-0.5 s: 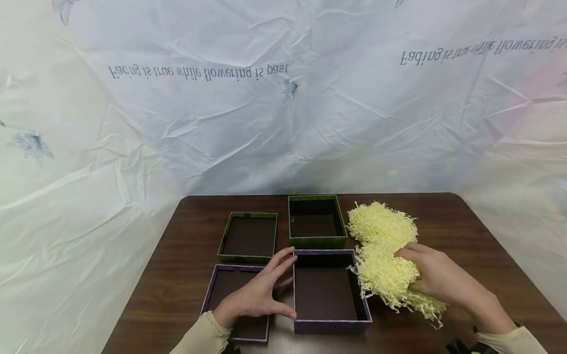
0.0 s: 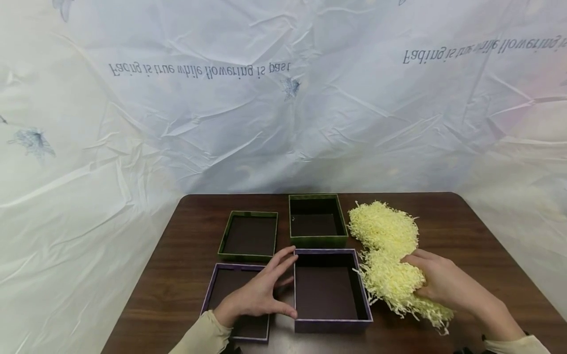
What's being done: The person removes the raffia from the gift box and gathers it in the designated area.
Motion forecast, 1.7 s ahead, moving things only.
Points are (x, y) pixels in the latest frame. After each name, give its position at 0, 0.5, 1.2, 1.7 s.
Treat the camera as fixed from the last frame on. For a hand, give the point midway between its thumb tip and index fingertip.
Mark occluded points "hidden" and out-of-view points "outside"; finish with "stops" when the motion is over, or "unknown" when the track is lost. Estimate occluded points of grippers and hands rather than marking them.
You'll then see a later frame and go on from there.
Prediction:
bunch of yellow raffia: (396, 282) (399, 287) (399, 294) (399, 297)
right hand: (412, 282) (416, 289) (416, 296) (412, 300)

